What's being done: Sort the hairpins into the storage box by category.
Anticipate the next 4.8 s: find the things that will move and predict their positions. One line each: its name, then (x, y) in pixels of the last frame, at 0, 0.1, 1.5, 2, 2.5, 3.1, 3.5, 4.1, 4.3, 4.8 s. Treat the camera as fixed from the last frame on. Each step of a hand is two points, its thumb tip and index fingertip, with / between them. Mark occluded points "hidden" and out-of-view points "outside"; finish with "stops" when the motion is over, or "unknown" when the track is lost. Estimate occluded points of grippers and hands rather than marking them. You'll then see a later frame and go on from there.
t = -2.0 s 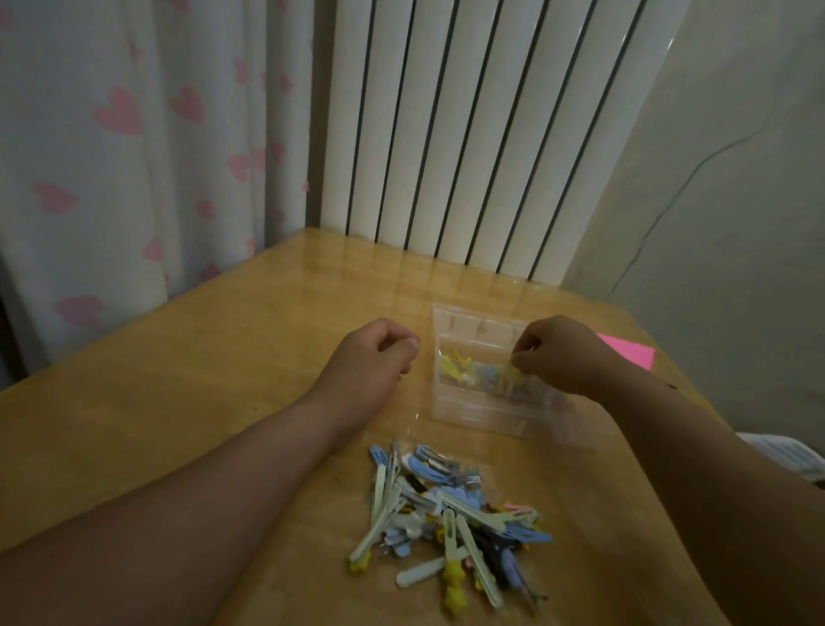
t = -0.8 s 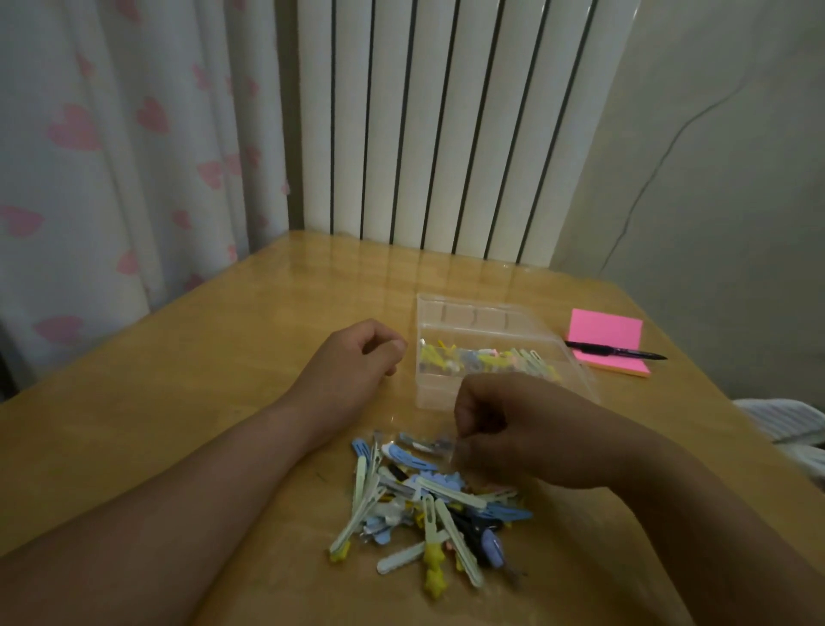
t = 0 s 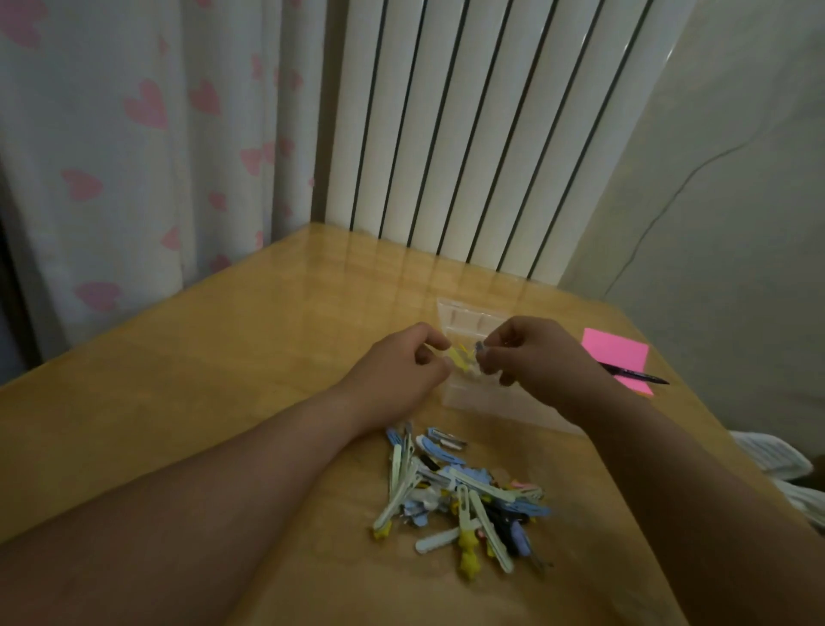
pale green clip with blue ornament: (482, 485) (482, 485) (482, 485) (482, 485) (482, 485) (482, 485) (482, 485) (475, 424) (477, 442) (524, 349)
silver metal clip: (446, 439) (446, 439) hidden (455, 418) (483, 373) (462, 389) stops
left hand: (452, 355)/(453, 345) (451, 354)/(450, 346) (439, 357)/(448, 347) (443, 363)/(465, 357) (453, 367)/(463, 368) (454, 363)/(465, 365) (453, 362)/(463, 359) stops
right hand: (481, 353)/(486, 354) (480, 359)/(486, 364) (449, 416)/(433, 406) (453, 421)/(445, 405) (490, 371)/(483, 370) (489, 349)/(496, 357) (467, 431)/(470, 435) (477, 432)/(480, 429) (483, 449)/(479, 445) (526, 353)/(521, 359)

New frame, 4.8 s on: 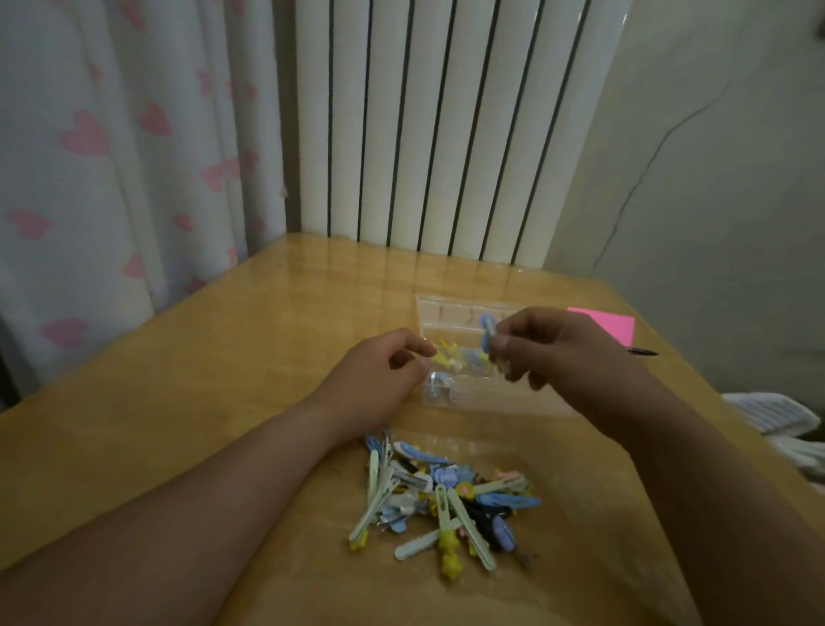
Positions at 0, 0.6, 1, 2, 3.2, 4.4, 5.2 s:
pale green clip with one yellow star: (370, 515) (370, 515) (370, 515) (370, 515) (374, 506) (491, 368) hidden
long pale green clip: (472, 529) (472, 529) (472, 529) (490, 365) (481, 387) (481, 387) hidden
pale green clip with blue ornament: (492, 338) (471, 369) hidden hidden hidden hidden hidden
right hand: (497, 342)/(493, 349) (470, 372)/(478, 377) (454, 411)/(464, 416) (493, 348)/(487, 344) (372, 533)/(352, 490) (499, 371)/(500, 375) (473, 443)/(473, 438)

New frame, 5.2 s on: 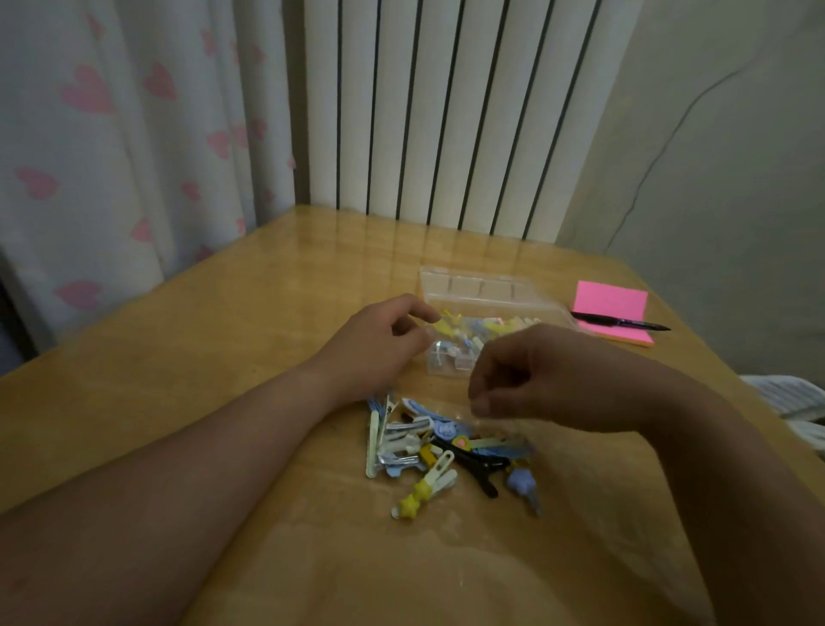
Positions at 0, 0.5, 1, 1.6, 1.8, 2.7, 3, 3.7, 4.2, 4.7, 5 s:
pale green clip with yellow ornament: (481, 444) (463, 424) (471, 399) (473, 327) (448, 335) hidden hidden hidden hidden hidden hidden
light blue barrette: (424, 412) (424, 412) (424, 412) (424, 412) (424, 412) (424, 412) (419, 401) (497, 296) (440, 346) (440, 355) (440, 355)
small blue flower clip: (445, 428) (445, 428) (445, 428) (445, 428) (445, 428) (445, 428) (445, 428) (445, 428) (445, 428) (445, 428) (441, 405)
left hand: (433, 326)/(442, 319) (440, 329)/(444, 320) (436, 334)/(438, 338) (438, 333)/(433, 339) (438, 333)/(433, 336) (422, 323)/(432, 329) (424, 325)/(434, 329) (426, 323)/(436, 323) (428, 321)/(429, 306) (429, 323)/(434, 318) (428, 324)/(434, 320)
right hand: (473, 406)/(473, 400) (477, 425)/(478, 421) (488, 395)/(491, 407) (484, 318)/(485, 320) (458, 335)/(461, 338) (431, 373)/(424, 370) (419, 404)/(393, 397) (499, 292)/(493, 304) (445, 335)/(453, 336) (448, 341)/(446, 339) (450, 407)/(428, 395)

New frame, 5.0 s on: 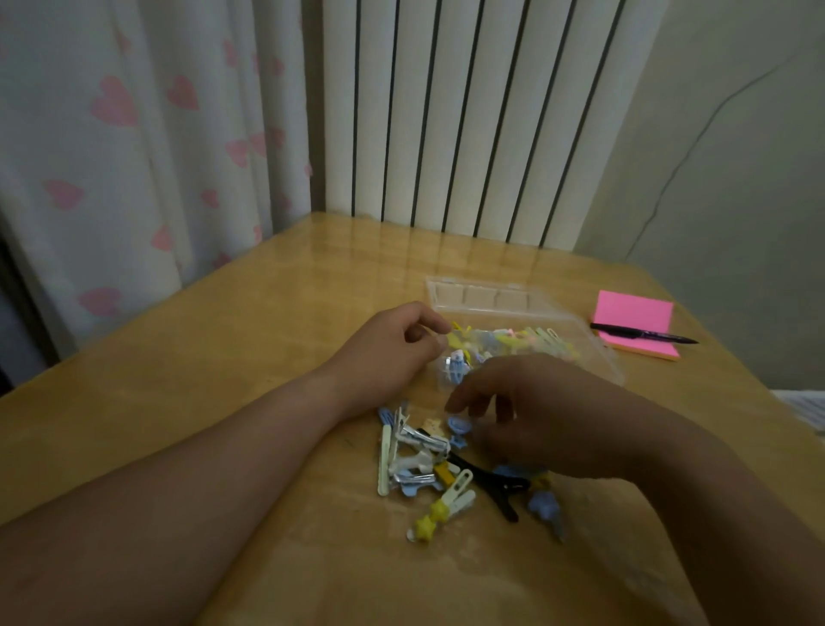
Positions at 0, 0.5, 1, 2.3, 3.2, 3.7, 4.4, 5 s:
small blue flower clip: (459, 423) (465, 415) (531, 331) hidden hidden hidden hidden hidden
small blue metal clip: (458, 440) (458, 440) (458, 440) (458, 440) (481, 356) (510, 333) (487, 352) hidden
right hand: (467, 422)/(445, 410) (475, 416)/(460, 412) (530, 332)/(539, 333) (494, 350)/(485, 348) (488, 341)/(482, 364) (516, 315)/(506, 320) (494, 335)/(491, 347) (422, 411)/(433, 413)

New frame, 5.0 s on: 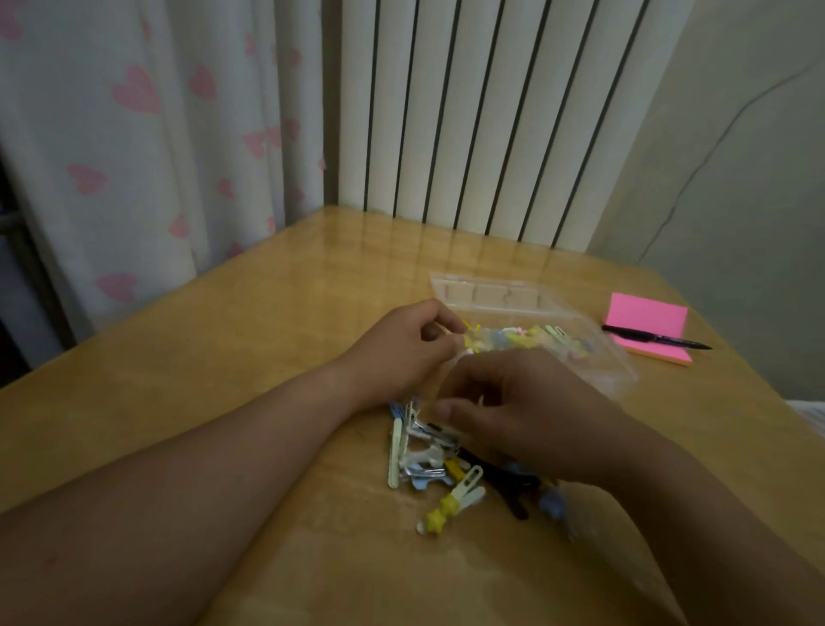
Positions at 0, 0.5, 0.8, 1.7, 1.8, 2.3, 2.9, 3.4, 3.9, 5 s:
white and silver clip: (433, 432) (448, 367) (547, 334) (538, 359) (537, 362) (532, 378) (532, 378) (532, 378) hidden hidden
white bone-shaped clip: (424, 457) (424, 457) (424, 457) (424, 457) (424, 457) (427, 436) (562, 324) (547, 377) stops
yellow open star clip: (455, 470) (455, 470) (455, 470) (455, 470) (455, 470) (455, 470) (455, 470) (455, 470) (455, 470) (462, 448)
left hand: (460, 336)/(464, 332) (452, 342)/(457, 335) (446, 346)/(450, 340) (447, 342)/(455, 343) (445, 341)/(457, 346) (445, 346)/(457, 350) (445, 340)/(455, 347) (447, 341)/(457, 349) (446, 341)/(456, 348) (450, 347)/(458, 349)
right hand: (435, 405)/(444, 409) (453, 371)/(461, 393) (551, 329)/(553, 333) (502, 348)/(507, 363) (484, 364)/(485, 373) (423, 442)/(416, 420) (561, 329)/(563, 324) (539, 376)/(556, 375) (539, 355)/(554, 368) (463, 436)/(446, 420)

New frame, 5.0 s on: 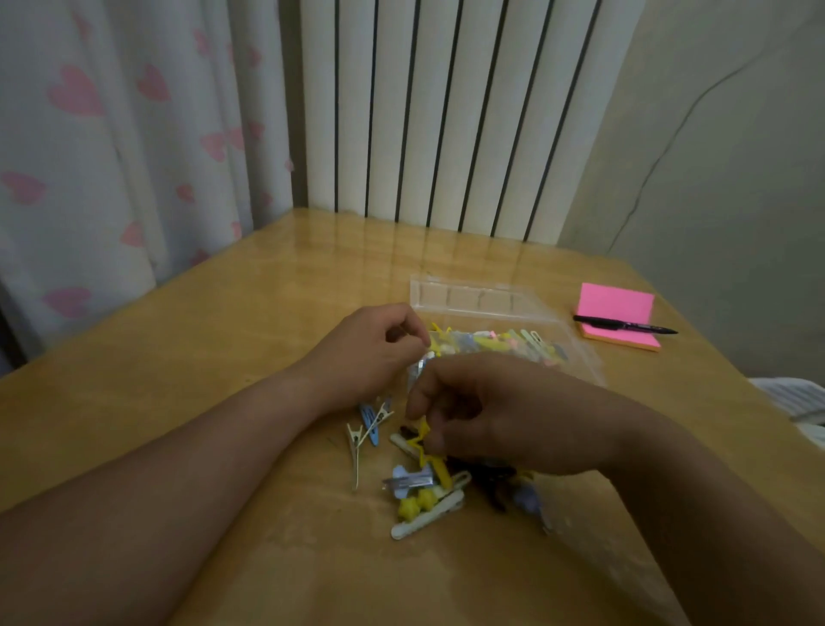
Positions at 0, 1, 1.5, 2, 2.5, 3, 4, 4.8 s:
pale green clip with two yellow stars: (429, 497) (429, 497) (429, 497) (424, 498) (421, 490) (560, 325) hidden hidden
yellow open star clip: (428, 448) (551, 369) hidden hidden hidden hidden hidden hidden
right hand: (435, 435)/(417, 420) (551, 358)/(551, 359) (507, 417)/(507, 408) (430, 488)/(430, 476) (430, 483)/(427, 480) (565, 338)/(569, 337) (513, 340)/(525, 348) (420, 406)/(418, 403)

